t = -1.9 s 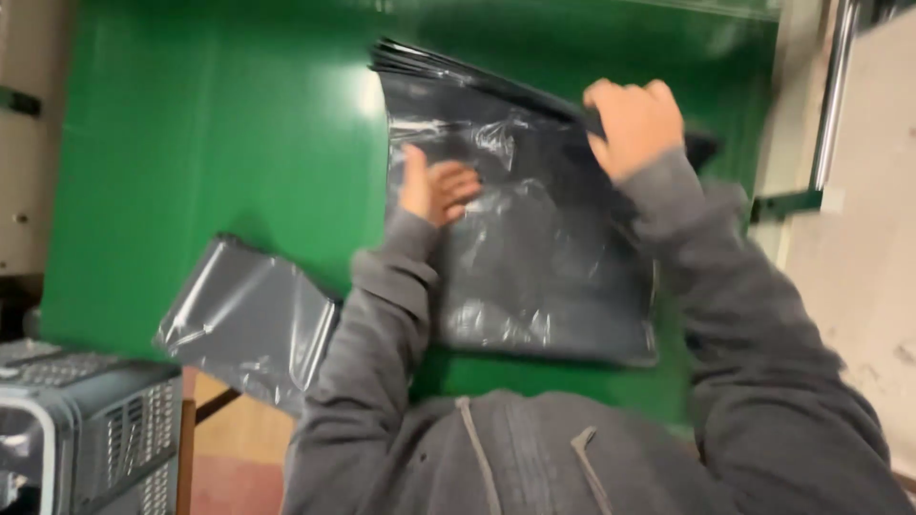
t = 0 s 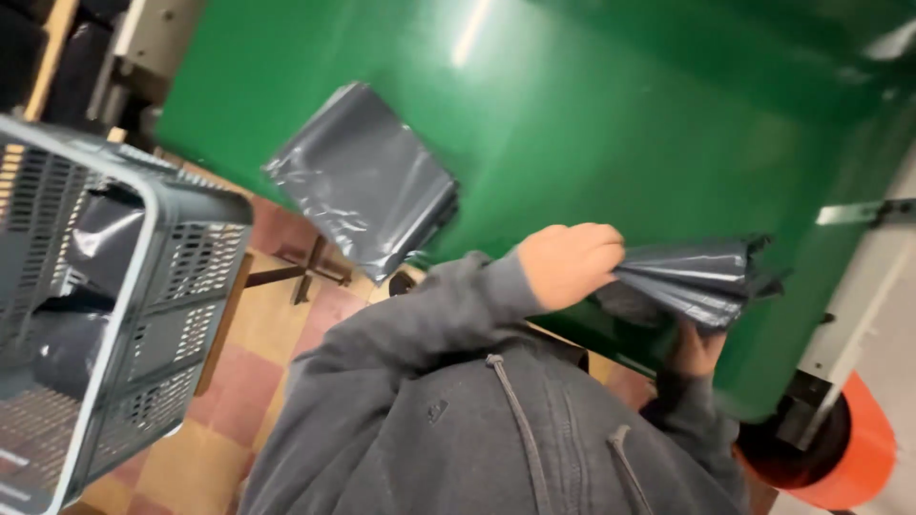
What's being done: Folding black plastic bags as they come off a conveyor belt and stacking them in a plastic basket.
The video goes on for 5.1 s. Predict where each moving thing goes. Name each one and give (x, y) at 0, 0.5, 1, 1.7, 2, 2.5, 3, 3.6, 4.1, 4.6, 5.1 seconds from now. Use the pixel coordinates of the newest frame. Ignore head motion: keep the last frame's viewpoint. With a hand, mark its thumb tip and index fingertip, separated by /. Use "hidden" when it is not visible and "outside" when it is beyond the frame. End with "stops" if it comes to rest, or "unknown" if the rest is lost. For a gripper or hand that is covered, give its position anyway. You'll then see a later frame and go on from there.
black plastic bag: (362, 179) (337, 95) (259, 189) hidden hidden hidden hidden hidden hidden hidden hidden
black plastic bag: (684, 280) (371, 184) (216, 214) (83, 371) (73, 358) stops
black plastic bag: hidden hidden hidden hidden hidden (329, 43) (310, 139) (354, 38) outside (371, 51) (399, 84)
black plastic bag: hidden hidden hidden hidden hidden (644, 156) (598, 260) (663, 179) (694, 155) stops
left hand: (615, 271)/(604, 252) (332, 125)/(306, 104) (160, 200)/(123, 166) outside (124, 405)/(133, 406) (293, 236)/(316, 253) (243, 235)/(253, 244) outside (252, 62)/(223, 58) (326, 114)/(302, 81) (387, 67)/(396, 37)
right hand: (685, 309)/(691, 298) (420, 218)/(440, 201) (380, 175)/(374, 145) (109, 332)/(106, 312) (72, 370)/(112, 377) (555, 354)/(541, 339) (543, 394)/(548, 385) (700, 205)/(698, 164) (470, 126)/(496, 113) (490, 109)/(527, 88) outside

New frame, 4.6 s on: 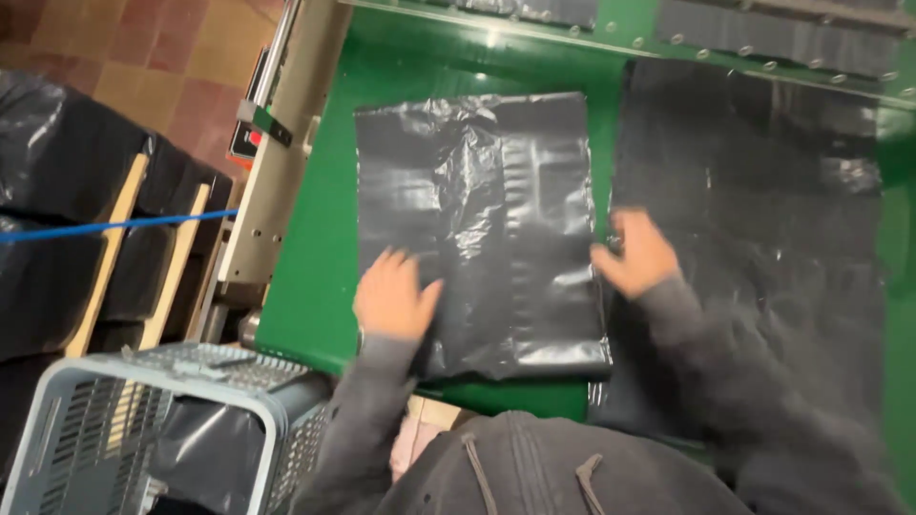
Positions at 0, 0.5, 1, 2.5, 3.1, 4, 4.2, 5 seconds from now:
black plastic bag: (479, 236) (481, 240) (466, 285) (462, 334) (469, 330) stops
black plastic bag: (744, 250) (744, 250) (744, 250) (744, 250) (679, 267) (711, 289) (693, 218) (674, 249)
left hand: (437, 290)/(412, 267) (481, 237)/(482, 208) (319, 243)/(350, 226) (409, 321)/(389, 302) (660, 270)/(662, 222) (602, 215)/(629, 227) (607, 273)/(602, 279) (740, 210)/(737, 199)
right hand: (585, 257)/(612, 232) (542, 137)/(551, 114) (567, 307)/(559, 306) (641, 429)/(627, 411) (792, 296)/(807, 266) (872, 225)/(885, 216) (845, 120)/(854, 105) (782, 149)/(789, 124)

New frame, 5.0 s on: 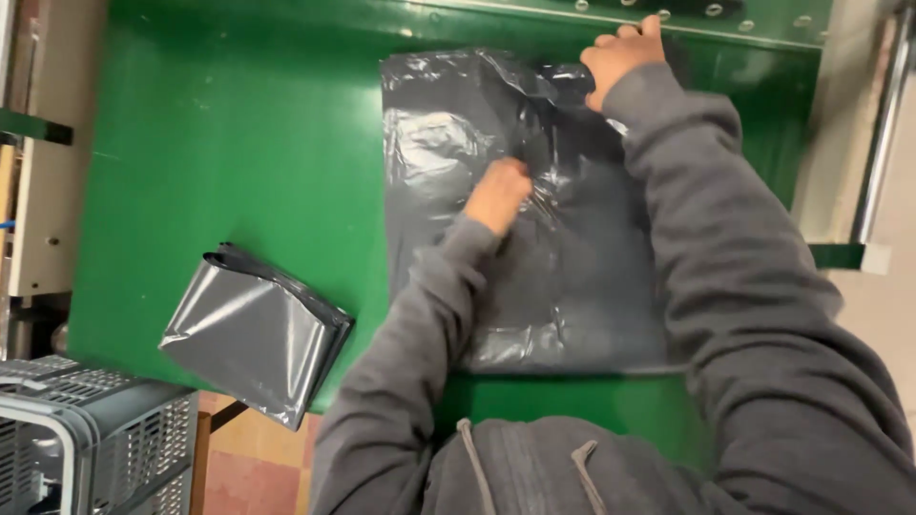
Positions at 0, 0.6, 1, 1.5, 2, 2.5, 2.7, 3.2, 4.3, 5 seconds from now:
black plastic bag: (258, 333) (258, 333) (258, 333) (258, 333) (258, 333) (216, 263) (228, 265) outside hidden hidden
black plastic bag: (530, 215) (538, 315) (548, 331) (606, 333) (599, 394) (271, 331) (285, 332) outside (73, 459) (49, 451)
left hand: (511, 189)/(523, 173) (440, 347)/(394, 299) (489, 411)/(479, 406) (541, 282)/(519, 291) (510, 406)/(500, 396) (201, 299)/(180, 288) (229, 288)/(211, 276) outside outside (228, 465)/(240, 454)
right hand: (598, 102)/(603, 71) (624, 379)/(616, 368) (501, 424)/(495, 391) (650, 394)/(651, 376) (647, 392)/(651, 387) (352, 333)/(364, 319) (345, 335)/(364, 306) (47, 404)/(16, 385) (149, 393)/(153, 358) (367, 448)/(367, 434)

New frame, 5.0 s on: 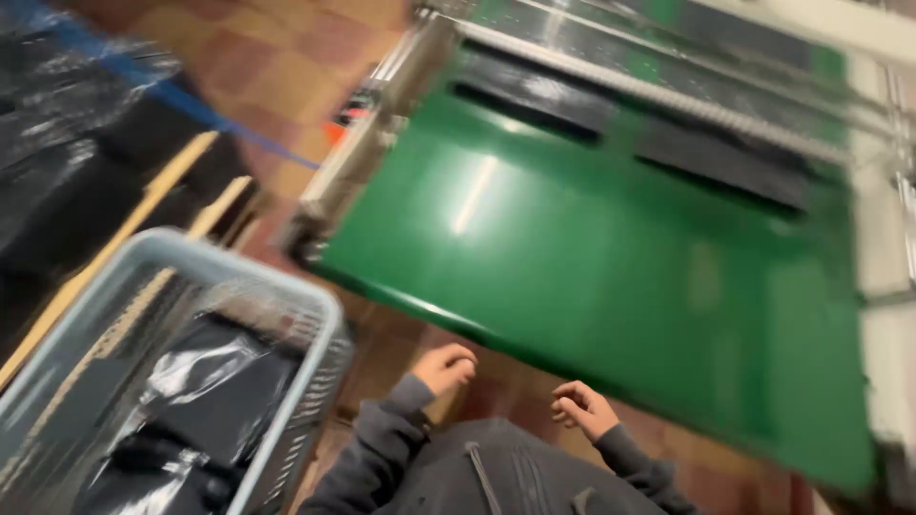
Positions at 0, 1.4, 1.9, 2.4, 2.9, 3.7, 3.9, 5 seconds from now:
black plastic bag: (532, 93) (518, 235) (509, 158) (509, 206) (517, 207) (516, 184) (519, 188) (524, 267)
black plastic bag: (723, 164) (696, 294) (722, 287) stops
left hand: (469, 368)/(475, 365) (427, 361)/(421, 346) (502, 141)/(497, 115) (408, 234)/(388, 242) (416, 223)/(403, 227) (527, 173)/(528, 169) (433, 127)/(471, 153) (460, 219)/(464, 269)
right hand: (562, 401)/(555, 393) (868, 438)/(838, 398) (554, 238)/(560, 238) (580, 285)/(581, 282) (622, 191)/(626, 189) (579, 125)/(580, 110) (583, 146)/(577, 135) (530, 325)/(521, 327)

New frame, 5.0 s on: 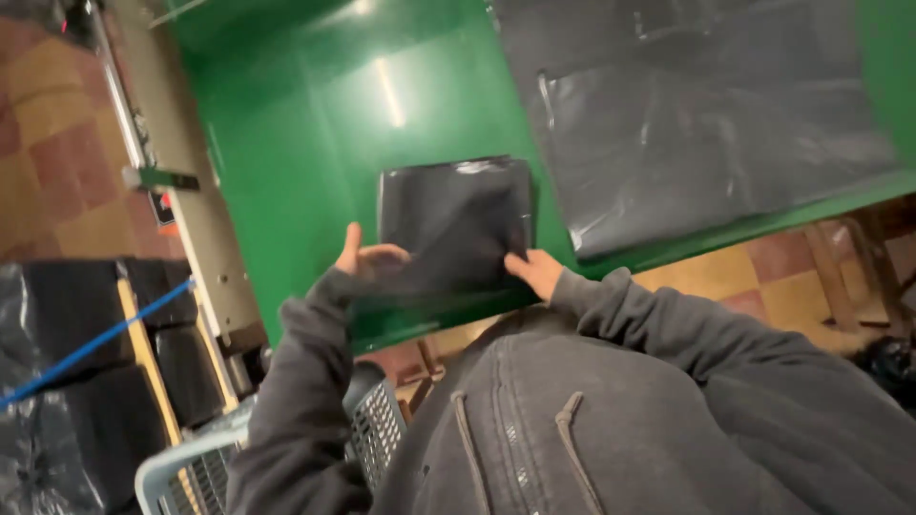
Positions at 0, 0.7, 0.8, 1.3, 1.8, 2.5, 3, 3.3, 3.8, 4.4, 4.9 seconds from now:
black plastic bag: (451, 226) (416, 266) (416, 266) (416, 266) (416, 266) (416, 266) (416, 266) (416, 266) (416, 266) (416, 266) (365, 223)
black plastic bag: (694, 114) (675, 45) (674, 47) outside (653, 12) (653, 27) (679, 103) (690, 92) (722, 101) (791, 81) (434, 262)
left hand: (356, 228)/(406, 261) (559, 121)/(545, 67) (593, 92)/(583, 39) (497, 57)/(485, 60) (577, 181)/(565, 192) (575, 19)/(588, 4) (534, 120)/(520, 117) (646, 195)/(639, 194) (624, 77)/(616, 106) (742, 125)/(715, 102) (375, 235)/(343, 234)
right hand: (505, 263)/(500, 266) (799, 39)/outside (795, 39)/outside outside outside outside (805, 116)/(776, 102) (700, 188)/(684, 142) (797, 156)/(789, 169) (808, 97)/(803, 86) (499, 262)/(496, 248)

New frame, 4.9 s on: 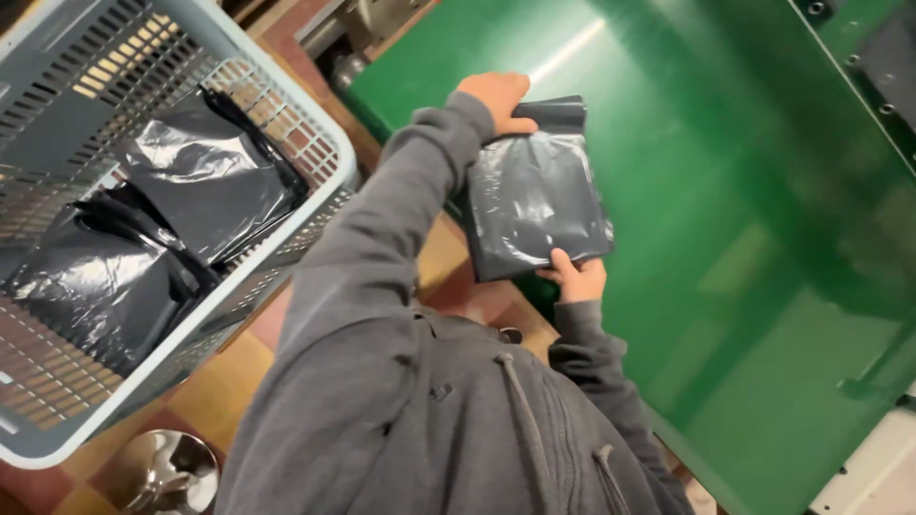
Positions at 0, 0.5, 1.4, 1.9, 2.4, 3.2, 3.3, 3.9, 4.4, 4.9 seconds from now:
black plastic bag: (551, 114) (544, 169) hidden hidden hidden hidden hidden hidden hidden hidden
black plastic bag: (537, 197) (546, 196) (91, 269) (114, 274) (89, 265) (89, 265) (89, 265) (89, 265) hidden hidden
black plastic bag: hidden hidden hidden hidden hidden (625, 111) (625, 111) (569, 215) (710, 120) (661, 33)
black plastic bag: hidden hidden hidden hidden hidden (829, 331) (829, 331) (710, 338) (803, 320) (800, 288)
left hand: (535, 129)/(520, 94) (524, 148)/(522, 103) (91, 312)/(46, 247) (106, 281)/(73, 235) (482, 295)/(486, 282) (482, 234)/(487, 240) (476, 233)/(486, 240) (438, 256)/(426, 250) (823, 103)/(791, 103) (501, 53)/(474, 38)
right hand: (560, 255)/(565, 247) (592, 215)/(604, 177) (155, 267)/(163, 238) (352, 278)/(344, 283) (588, 369)/(584, 360) (647, 429)/(639, 416) (649, 431)/(642, 416) (620, 457)/(613, 445) (769, 356)/(761, 311) (643, 196)/(657, 195)

